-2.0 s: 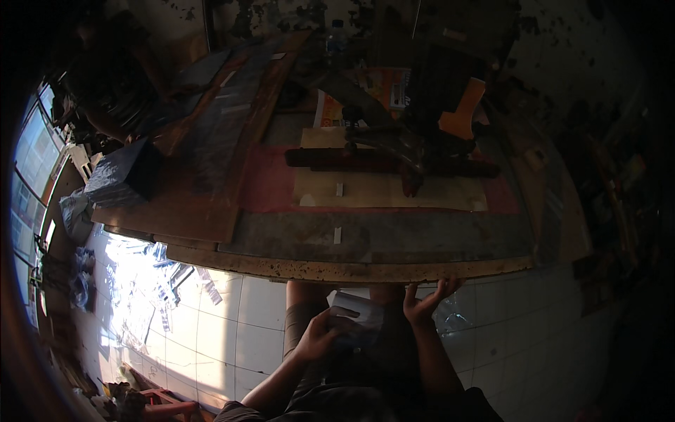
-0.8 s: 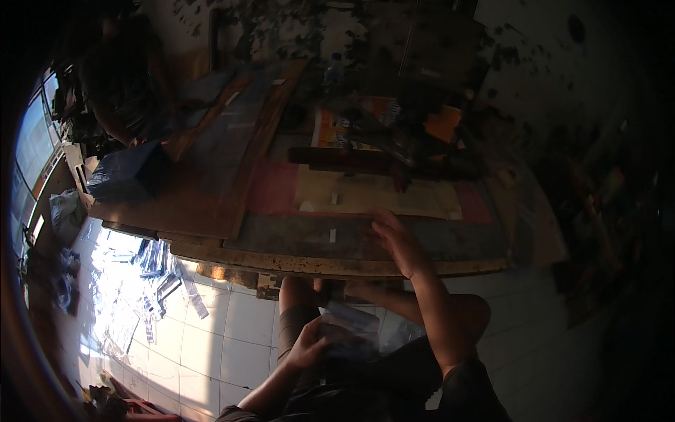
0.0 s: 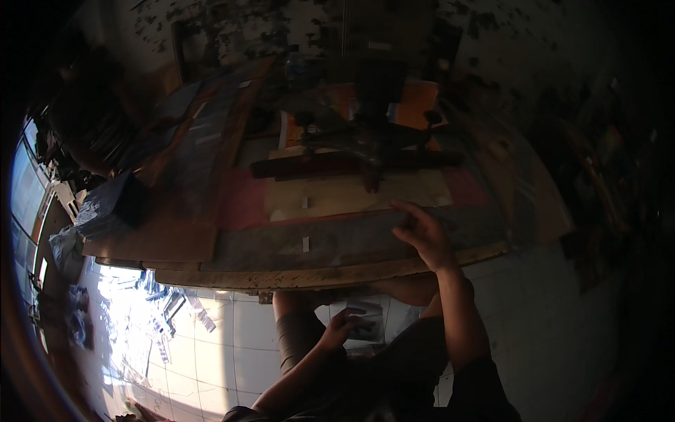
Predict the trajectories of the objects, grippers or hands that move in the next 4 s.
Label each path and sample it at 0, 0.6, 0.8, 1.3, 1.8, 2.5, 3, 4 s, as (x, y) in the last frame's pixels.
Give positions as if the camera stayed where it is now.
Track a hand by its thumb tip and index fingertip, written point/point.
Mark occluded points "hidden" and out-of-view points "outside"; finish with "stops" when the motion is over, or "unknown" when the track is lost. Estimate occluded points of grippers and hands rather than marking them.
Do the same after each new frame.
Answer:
bunch of clear plastic strips: (364, 322) (364, 321) (363, 319) (348, 314) (350, 310) (369, 356) (384, 330) (392, 322)
left hand: (358, 322)/(364, 314) (359, 322)/(363, 315) (357, 321)/(362, 315) (344, 312)/(348, 304) (339, 309)/(340, 298) (344, 387)/(358, 380) (361, 352)/(371, 346) (361, 349)/(370, 342)
right hand: (395, 233)/(393, 205) (400, 238)/(397, 208) (409, 231)/(404, 206) (392, 319)/(372, 305) (369, 338)/(371, 337) (460, 301)/(452, 286) (460, 248)/(506, 232) (436, 213)/(450, 188)

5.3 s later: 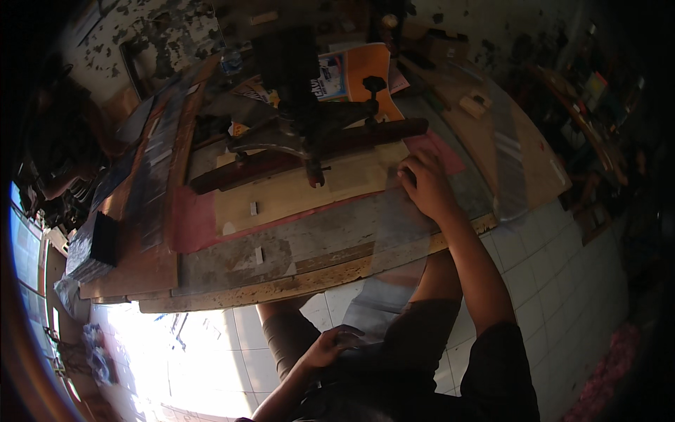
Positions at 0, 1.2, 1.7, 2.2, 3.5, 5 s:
bunch of clear plastic strips: (373, 313) (362, 334) (352, 330) (351, 329) (327, 307) (328, 317)
left hand: (349, 346)/(359, 334) (345, 366)/(352, 353) (329, 366)/(339, 354) (342, 347)/(349, 337) (318, 306)/(322, 294) (320, 328)/(325, 316)
right hand: (404, 174)/(405, 167) (384, 289)/(387, 283) (366, 289)/(370, 289) (357, 281)/(361, 276) outside (291, 250)/(287, 212)

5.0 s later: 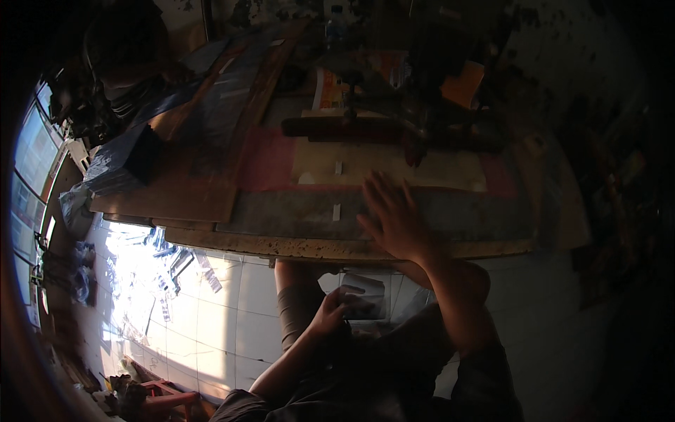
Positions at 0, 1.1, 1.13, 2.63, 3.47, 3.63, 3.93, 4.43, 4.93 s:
right hand: (362, 219)/(369, 182) (359, 209)/(367, 173) (359, 209)/(367, 173) (357, 211)/(367, 171) (355, 212)/(367, 171) (355, 212)/(367, 171) (363, 225)/(371, 188) (404, 267)/(417, 250) (398, 268)/(417, 255)

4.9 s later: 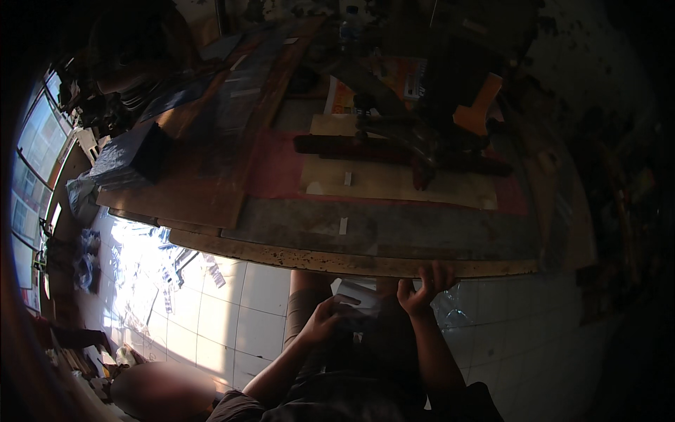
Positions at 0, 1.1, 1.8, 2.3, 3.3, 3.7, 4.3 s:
right hand: (401, 280)/(421, 269) (401, 280)/(422, 269) (416, 280)/(422, 266) (387, 195)/(392, 169) (385, 152)/(388, 143) (393, 174)/(392, 159) (385, 210)/(388, 186)

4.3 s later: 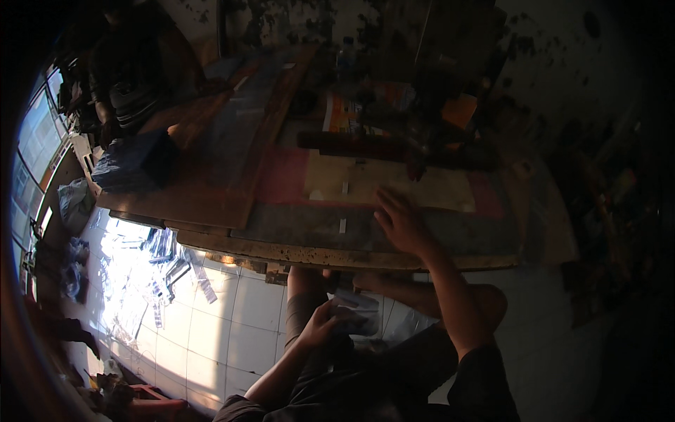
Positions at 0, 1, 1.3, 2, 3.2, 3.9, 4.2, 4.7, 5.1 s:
right hand: (377, 215)/(379, 194) (375, 208)/(379, 185) (376, 208)/(379, 184) (382, 218)/(380, 198) (383, 238)/(383, 215) (388, 282)/(413, 273) stops

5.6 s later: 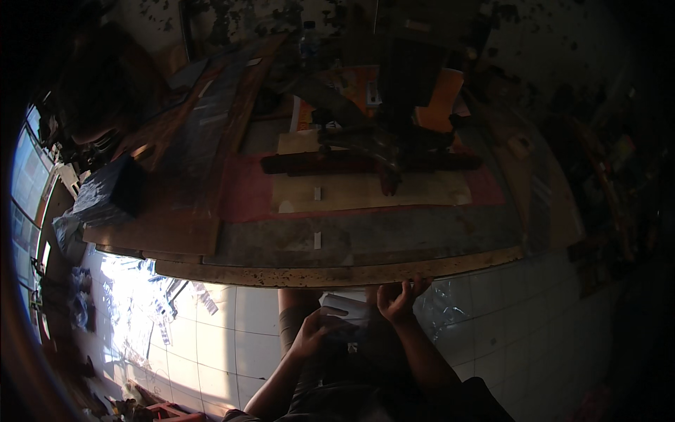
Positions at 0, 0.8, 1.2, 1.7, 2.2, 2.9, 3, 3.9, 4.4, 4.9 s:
bunch of clear plastic strips: (344, 315) (345, 315) (344, 318) (350, 328) (351, 333) (365, 331) (368, 328) (367, 317) stops
left hand: (333, 328)/(340, 314) (333, 329)/(340, 314) (333, 331)/(340, 317) (334, 339)/(342, 325) (331, 346)/(340, 330) (362, 329)/(369, 320) (366, 325)/(372, 316) (362, 317)/(369, 311) stops

